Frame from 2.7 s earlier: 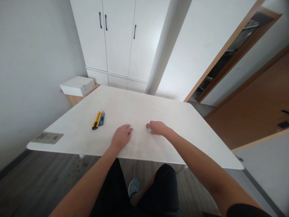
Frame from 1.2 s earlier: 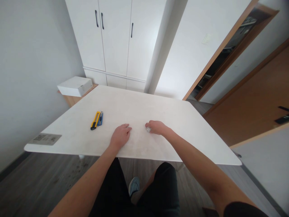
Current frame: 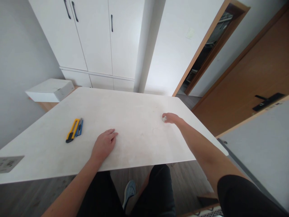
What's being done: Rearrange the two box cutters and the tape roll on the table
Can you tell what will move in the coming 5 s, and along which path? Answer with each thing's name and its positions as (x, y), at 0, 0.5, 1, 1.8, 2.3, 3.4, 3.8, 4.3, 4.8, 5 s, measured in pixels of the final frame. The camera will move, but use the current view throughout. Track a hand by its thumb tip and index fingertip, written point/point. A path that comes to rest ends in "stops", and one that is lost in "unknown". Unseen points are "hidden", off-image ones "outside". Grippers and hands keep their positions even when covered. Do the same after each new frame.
yellow box cutter: (73, 130) (73, 130) (72, 128) (115, 124) (168, 127) stops
blue box cutter: (79, 127) (79, 127) (79, 127) (79, 127) (79, 127) (79, 123) (138, 125) (171, 133) (175, 134) (175, 134)
right hand: (166, 122)/(163, 118) (155, 114)/(154, 111) (70, 131)/(74, 131) (121, 125)/(119, 124) (172, 128)/(169, 126) (83, 126)/(87, 123) (144, 127)/(142, 126) (175, 135)/(172, 132) (135, 136)/(136, 129) (135, 137)/(136, 130)

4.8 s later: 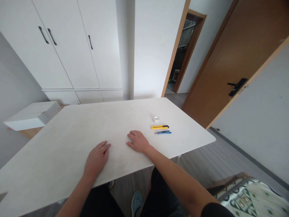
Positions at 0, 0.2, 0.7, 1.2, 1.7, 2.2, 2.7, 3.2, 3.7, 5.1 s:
yellow box cutter: (160, 127) (160, 127) (160, 127) (160, 127) (160, 127) (160, 127) (160, 127) (160, 127) (160, 127) (150, 118)
blue box cutter: (163, 133) (163, 133) (163, 133) (163, 133) (163, 133) (163, 133) (163, 133) (163, 133) (163, 133) (148, 117)
right hand: (127, 143)/(128, 136) (127, 144)/(128, 136) (128, 143)/(128, 136) (128, 143)/(128, 136) (128, 143)/(128, 136) (128, 143)/(128, 136) (128, 143)/(128, 136) (128, 143)/(128, 136) (156, 132)/(153, 131) (151, 121)/(152, 118)

